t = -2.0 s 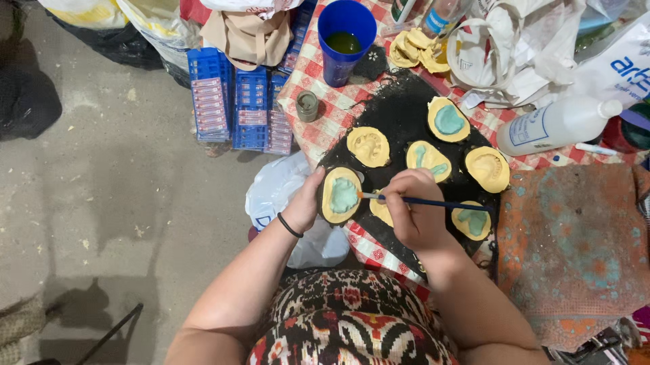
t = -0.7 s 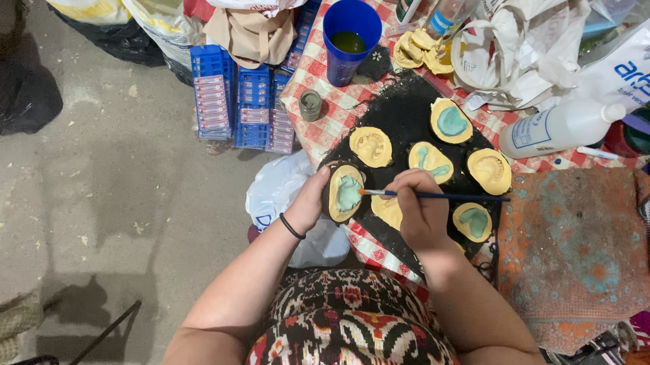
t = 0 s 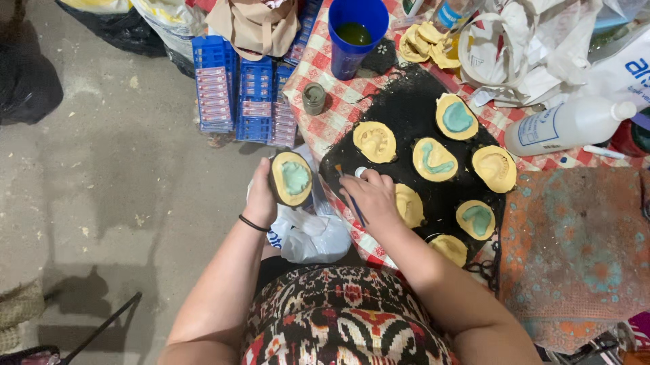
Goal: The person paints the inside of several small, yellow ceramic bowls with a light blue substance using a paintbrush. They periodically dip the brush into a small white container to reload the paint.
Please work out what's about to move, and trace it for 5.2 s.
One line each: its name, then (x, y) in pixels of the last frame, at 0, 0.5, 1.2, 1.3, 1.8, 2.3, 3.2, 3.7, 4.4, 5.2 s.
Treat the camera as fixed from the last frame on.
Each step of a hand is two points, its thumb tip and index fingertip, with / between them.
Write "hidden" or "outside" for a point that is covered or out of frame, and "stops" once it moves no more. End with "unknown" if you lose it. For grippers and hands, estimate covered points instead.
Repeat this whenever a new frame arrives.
blue-handled paintbrush: (351, 198) (398, 174) (395, 174) (400, 172) (381, 219) (383, 221) (407, 186) (407, 200) (392, 242) (363, 178)
yellow mold with light blue center: (291, 178) (312, 178) (327, 179) (327, 180) (343, 181) (346, 183) (349, 191) (345, 194) (337, 183) (320, 185)
left hand: (276, 158)/(291, 156) (292, 153)/(309, 153) (308, 157)/(329, 159) (309, 153)/(331, 156) (324, 149)/(349, 150) (334, 151)/(351, 153) (337, 162)/(361, 170) (332, 161)/(359, 176) (323, 153)/(369, 166) (302, 162)/(327, 179)
right hand: (342, 189)/(340, 182) (384, 169)/(381, 171) (378, 174)/(376, 177) (385, 168)/(379, 171) (354, 210)/(349, 210) (354, 203)/(351, 206) (380, 178)/(376, 179) (383, 188)/(373, 182) (370, 222)/(366, 217) (361, 181)/(356, 170)

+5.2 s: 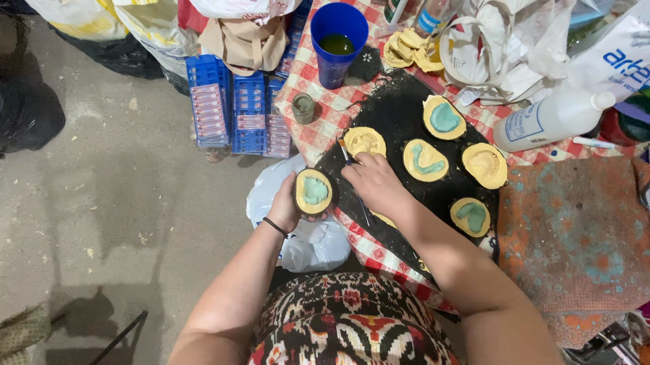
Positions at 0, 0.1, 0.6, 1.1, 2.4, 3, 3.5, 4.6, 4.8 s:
blue-handled paintbrush: (355, 182) (355, 183) (398, 171) (417, 175) (411, 178) (484, 195) (563, 139) outside outside
yellow mold with light blue center: (313, 192) (312, 192) (345, 177) (343, 180) (351, 181) (352, 174) stops
small white bottle cap: hidden hidden (384, 168) (400, 173) (395, 179) (425, 187) (454, 166) (525, 191) (520, 187)
large translucent white plastic bottle: (549, 120) (549, 120) (549, 120) (549, 120) (549, 120) (549, 120) (551, 120) outside outside
left hand: (294, 171)/(321, 186) (296, 171)/(319, 182) (327, 161)/(333, 158) (332, 166)/(334, 166) (339, 175)/(332, 157) (424, 202)/(434, 179) (457, 184)/(458, 156) (525, 212)/(536, 179) (520, 210)/(531, 176)
right hand: (354, 186)/(348, 175) (353, 179)/(350, 175) (385, 178)/(383, 161) (402, 181)/(405, 168) (400, 187)/(401, 179) (451, 196)/(471, 176) (531, 114)/(595, 122) (600, 208)/outside (598, 207)/(639, 202)

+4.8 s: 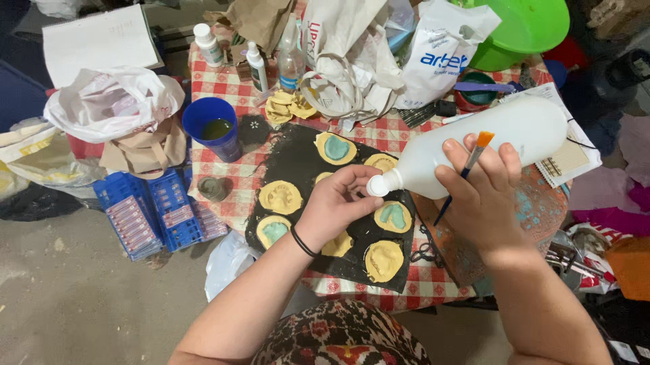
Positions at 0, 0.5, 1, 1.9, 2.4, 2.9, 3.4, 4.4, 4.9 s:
blue-handled paintbrush: (465, 173) (445, 168) (421, 162) (391, 151) (384, 149) (383, 148) (394, 137) (404, 147) (439, 99)
small white bottle cap: (378, 186) (369, 183) (354, 179) (332, 171) (330, 170) (329, 170) (331, 170) (334, 169) (321, 173)
large translucent white plastic bottle: (477, 145) (471, 133) (450, 125) (420, 110) (415, 106) (413, 103) (414, 108) (401, 140) (407, 98)
left hand: (385, 204)/(381, 174) (374, 200)/(371, 172) (359, 193)/(352, 167) (340, 186)/(332, 159) (338, 184)/(329, 159) (339, 184)/(330, 158) (339, 184)/(329, 158) (344, 185)/(335, 157) (331, 187)/(320, 159)
right hand: (433, 177)/(438, 168) (434, 166)/(417, 162) (421, 161)/(394, 154) (391, 149)/(364, 144) (383, 147)/(356, 144) (380, 146)/(356, 144) (381, 147)/(368, 133) (372, 163)/(385, 136) (391, 125)/(434, 80)

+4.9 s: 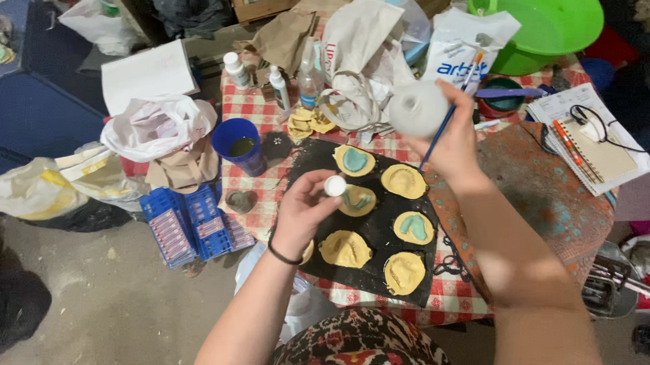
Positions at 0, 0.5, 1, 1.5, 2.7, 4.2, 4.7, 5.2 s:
blue-handled paintbrush: (451, 109) (430, 139) (326, 204) (327, 205) (331, 218) (310, 252) (303, 253) (365, 213)
yellow mold with light blue center: (305, 250) (305, 250) (305, 250) (305, 250) (305, 250) (296, 246) (284, 264) (273, 249)
small white bottle cap: (335, 186) (304, 203) (294, 209) (304, 208) (319, 222) (314, 222) stops
large translucent white plastic bottle: (418, 111) (418, 129) (408, 130) stops
left hand: (344, 199)/(334, 173) (311, 216)/(298, 193) (310, 218)/(293, 195) (296, 234)/(281, 213) (268, 243)/(260, 241) (280, 232)/(286, 233) (286, 293)/(275, 242) (284, 275)/(256, 229)
right hand: (404, 138)/(445, 92) (404, 135)/(445, 116) (296, 226)/(310, 198) (306, 216)/(312, 194) (316, 225)/(322, 212) (299, 272)/(306, 241) (301, 281)/(295, 257) (341, 209)/(332, 201)

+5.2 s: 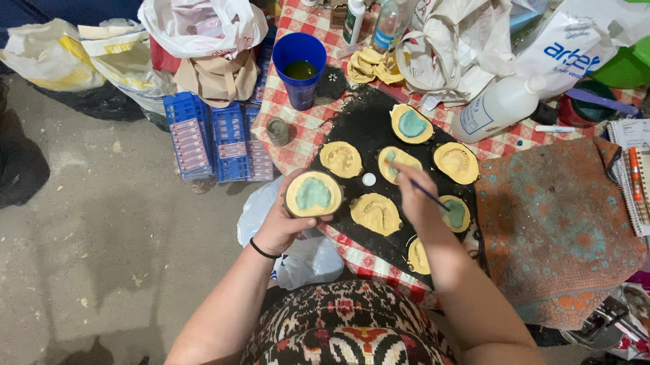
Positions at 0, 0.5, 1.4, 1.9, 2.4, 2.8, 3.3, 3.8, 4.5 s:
blue-handled paintbrush: (418, 187) (394, 191) (416, 204) (406, 196) (415, 202) (394, 220) (387, 234) (413, 205) (391, 194)
yellow mold with light blue center: (313, 195) (318, 183) (336, 194) (339, 199) (340, 200) (341, 197) (341, 193) (342, 194) (323, 186)
left hand: (317, 225)/(298, 168) (323, 210)/(298, 163) (336, 219)/(321, 168) (338, 223)/(332, 173) (340, 227)/(328, 174) (342, 226)/(328, 169) (341, 223)/(326, 165) (341, 223)/(328, 165) (326, 214)/(305, 160)
right hand: (394, 175)/(385, 163) (381, 188)/(377, 185) (381, 200)/(373, 195) (374, 191)/(371, 194) (384, 195)/(381, 198) (368, 205)/(363, 204) (361, 218)/(358, 216) (376, 190)/(372, 188) (379, 189)/(378, 186)

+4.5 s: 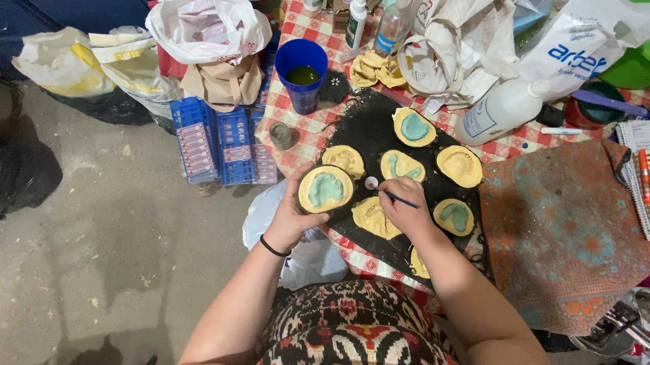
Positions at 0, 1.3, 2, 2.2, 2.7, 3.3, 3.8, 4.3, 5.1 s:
blue-handled paintbrush: (394, 197) (378, 197) (393, 188) (397, 183) (408, 190) (403, 201) (395, 230) (394, 234) (394, 196)
yellow mold with light blue center: (325, 190) (336, 193) (342, 204) (343, 204) (340, 200) (338, 195) (333, 191) (325, 190) (321, 191)
left hand: (328, 217)/(308, 164) (340, 226)/(324, 169) (338, 234)/(339, 175) (339, 236)/(338, 178) (337, 234)/(333, 175) (338, 224)/(326, 169) (333, 220)/(319, 165) (327, 220)/(314, 163) (316, 214)/(308, 165)
right hand: (382, 192)/(381, 190) (355, 195)/(354, 191) (366, 188)/(360, 187) (371, 183)/(368, 189) (379, 184)/(376, 189) (376, 196)/(374, 197) (366, 215)/(363, 213) (367, 223)/(365, 221) (382, 194)/(383, 191)

